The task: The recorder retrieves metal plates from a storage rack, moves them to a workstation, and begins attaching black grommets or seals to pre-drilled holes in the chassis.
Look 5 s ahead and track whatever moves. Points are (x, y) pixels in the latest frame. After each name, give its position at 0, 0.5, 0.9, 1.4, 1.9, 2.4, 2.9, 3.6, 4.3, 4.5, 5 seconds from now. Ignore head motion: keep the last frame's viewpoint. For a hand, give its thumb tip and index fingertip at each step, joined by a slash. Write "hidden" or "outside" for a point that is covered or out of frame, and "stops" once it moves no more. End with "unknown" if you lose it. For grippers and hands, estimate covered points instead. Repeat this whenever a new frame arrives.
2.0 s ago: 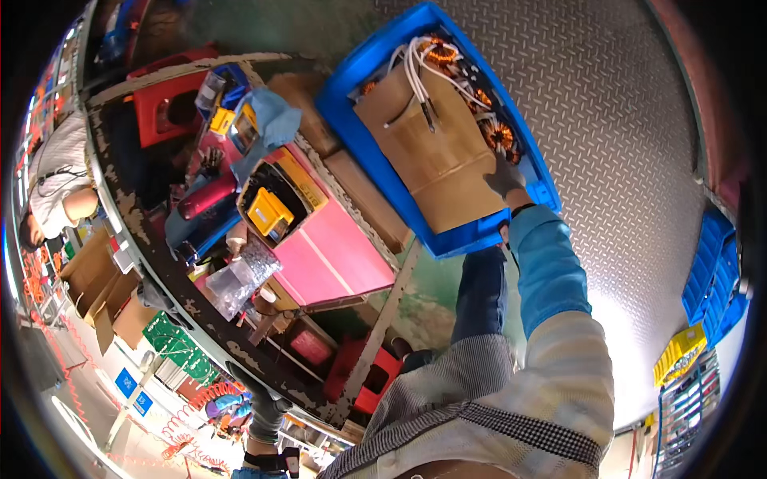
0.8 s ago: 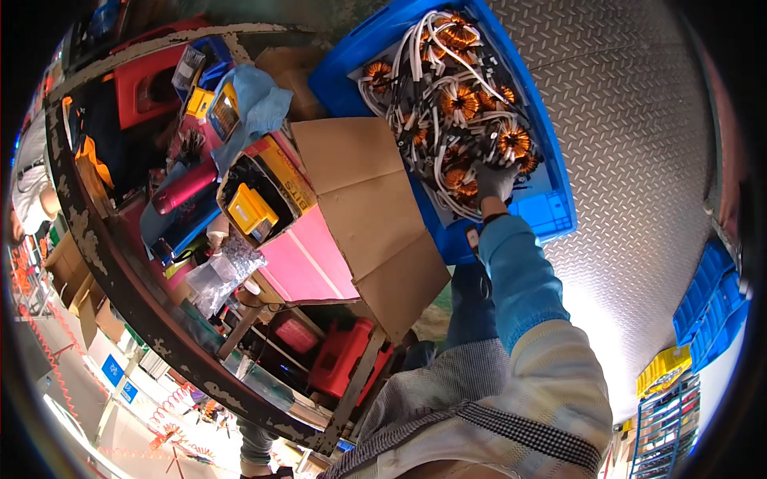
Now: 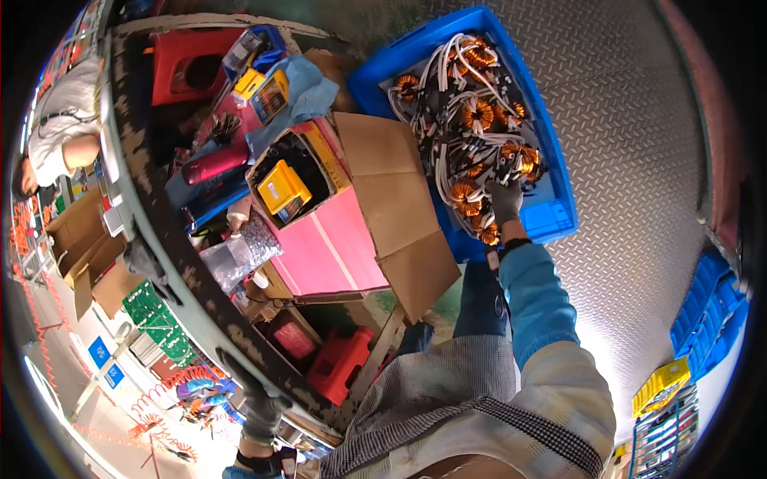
bunch of copper coils with white leads: (494, 182) outside outside (198, 368) (196, 387) stops
single copper coil with white leads: hidden hidden hidden (258, 288) (258, 308) (192, 325) hidden hidden hidden hidden hidden
left hand: (287, 403)/(238, 360) (328, 356)/(261, 309) (238, 390)/(236, 359) (297, 391)/(296, 381) (276, 341)/(255, 321) (181, 364)/(177, 362) unknown
right hand: (486, 182)/(494, 175) (488, 381)/(517, 344) outside/(180, 464) (195, 296)/(193, 275) (570, 275)/(577, 245) (596, 317)/(600, 308) (685, 246)/(681, 237) (686, 245)/(682, 242) (719, 164)/(715, 158) unknown

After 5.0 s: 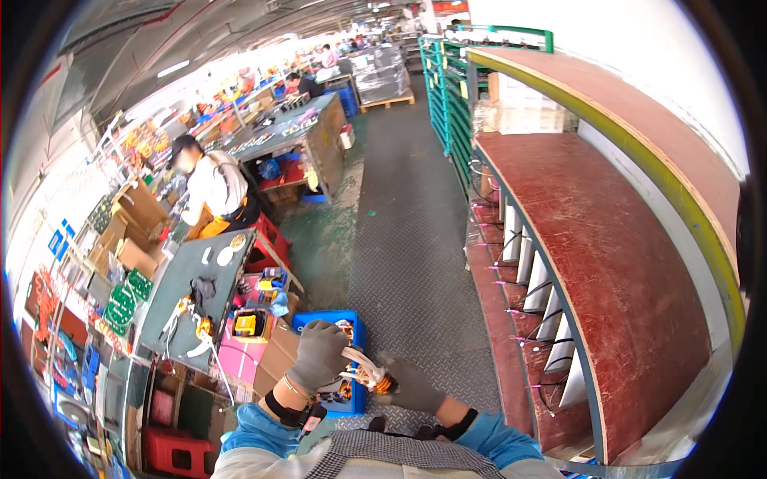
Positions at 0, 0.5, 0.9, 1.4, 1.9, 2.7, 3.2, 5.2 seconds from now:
single copper coil with white leads: (381, 381) (364, 385) (273, 332) (201, 303) hidden hidden hidden hidden
left hand: (350, 353)/(342, 345) (293, 387)/(284, 367) outside outside outside unknown
right hand: (377, 399)/(381, 356) (353, 364)/(351, 362) (255, 322)/(255, 326) (204, 331)/(206, 328) (146, 449)/(145, 448) unknown

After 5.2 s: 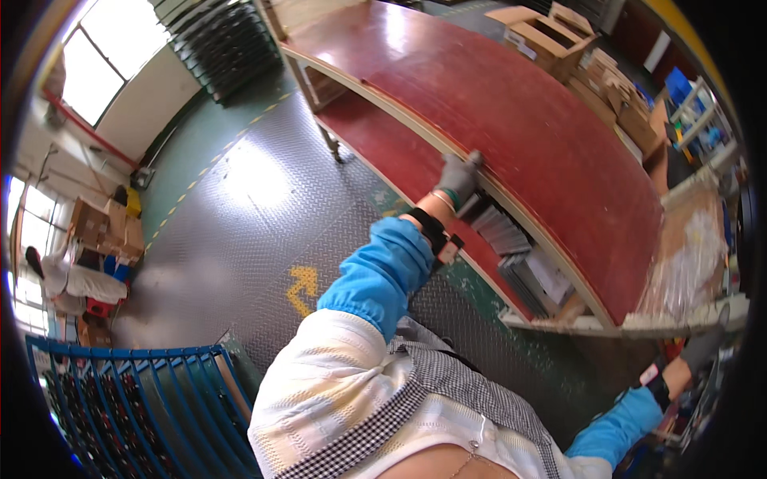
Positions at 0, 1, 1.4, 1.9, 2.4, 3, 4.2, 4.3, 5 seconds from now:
wheeled rack with red shelves: (497, 156) (489, 171) (425, 174) (354, 200) (331, 245) stops
stack of metal plates with holes: (479, 213) (479, 213) (479, 213) (479, 213) (479, 213) (479, 213) (450, 135) (453, 123) (528, 88)
left hand: (467, 151)/(445, 157) (594, 344)/(574, 293) (358, 456)/(296, 449) (344, 445)/(316, 427) (486, 388)/(487, 388) (511, 241)/(501, 247) (479, 159)/(470, 168) (485, 158)/(477, 164) (498, 167)/(484, 165)
right hand: (716, 312)/(727, 299) (560, 468)/(639, 410) (642, 394)/(649, 389) (592, 269)/(584, 263) (565, 202)/(557, 202) (465, 126)/(460, 133) (405, 157)/(396, 164) (411, 147)/(403, 154) (490, 108)/(490, 116)

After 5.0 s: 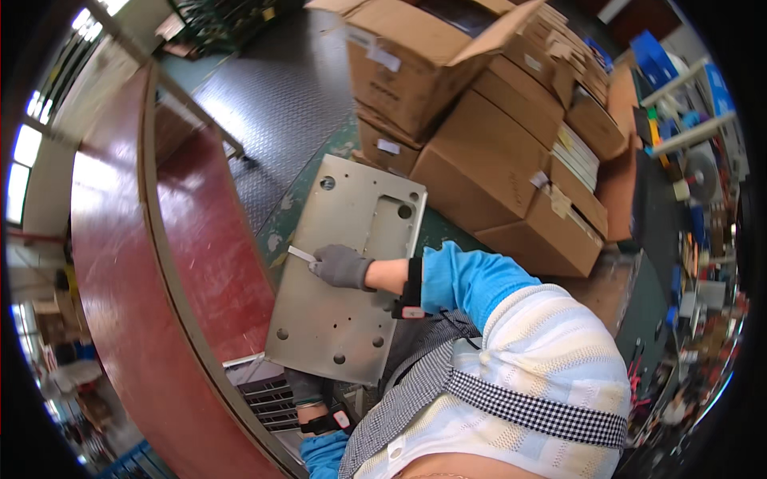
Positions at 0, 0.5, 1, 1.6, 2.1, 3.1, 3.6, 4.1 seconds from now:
stack of metal plates with holes: (348, 269) (477, 216) (519, 122) (471, 106) stops
stack of metal plates with holes: (270, 405) (270, 405) (270, 405) (270, 405) (270, 405) (297, 391) (290, 359) (280, 304)
left hand: (322, 350)/(310, 339) (370, 246)/(384, 239) (456, 155)/(461, 163) (359, 365)/(362, 361) (324, 364)/(320, 368) (316, 378)/(324, 373) (320, 385)/(320, 370) (318, 374)/(318, 355)
right hand: (309, 266)/(318, 265) (465, 182)/(464, 186) (512, 94)/(513, 100) (449, 140)/(444, 139) (258, 322)/(261, 321) (256, 366)/(261, 364) (245, 327)/(249, 329) (260, 315)/(274, 312)

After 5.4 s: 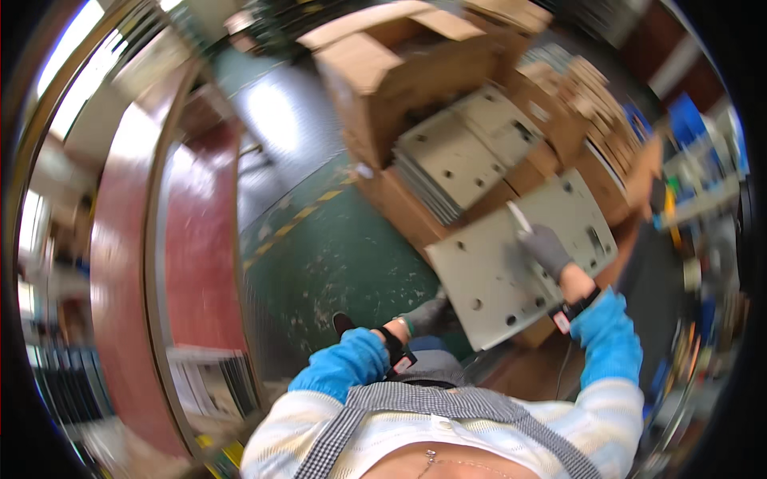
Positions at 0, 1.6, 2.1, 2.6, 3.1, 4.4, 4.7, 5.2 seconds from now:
stack of metal plates with holes: (523, 259) (531, 240) stops
stack of metal plates with paper sheet: (210, 383) (224, 380) (230, 370) (244, 368) (325, 442) (601, 406) (618, 375) hidden
left hand: (449, 284)/(470, 300) (232, 353)/(237, 351) (255, 369)/(271, 372) (288, 375)/(297, 376) (393, 408)/(397, 415) (618, 352)/(626, 354) (575, 294)/(577, 290) (206, 233)/(208, 229)
right hand: (522, 237)/(527, 244) (214, 365)/(217, 356) (215, 340)/(217, 329) (244, 350)/(245, 342) (311, 418)/(306, 403) (584, 457)/(591, 450) (620, 415)/(633, 399) (382, 139)/(377, 135)

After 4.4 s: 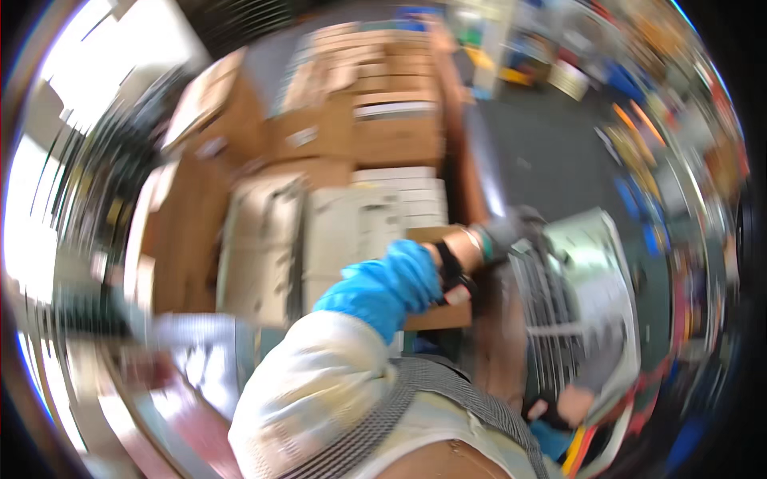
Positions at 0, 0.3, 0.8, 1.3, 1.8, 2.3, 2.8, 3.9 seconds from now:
wheeled rack with red shelves: (174, 413) (174, 413) (174, 413) outside outside outside outside outside
stack of metal plates with paper sheet: (575, 305) (537, 304) hidden hidden hidden hidden hidden hidden
left hand: (539, 251)/(553, 240) (411, 287)/(420, 272) (204, 444)/(204, 440) outside outside outside outside outside
right hand: (611, 346)/(615, 330) (576, 338)/(578, 311) (197, 330)/(194, 329) (158, 378)/(159, 376) (153, 423)/(160, 427) (157, 418)/(159, 422) (154, 417)/(156, 420) (186, 465)/(182, 449)

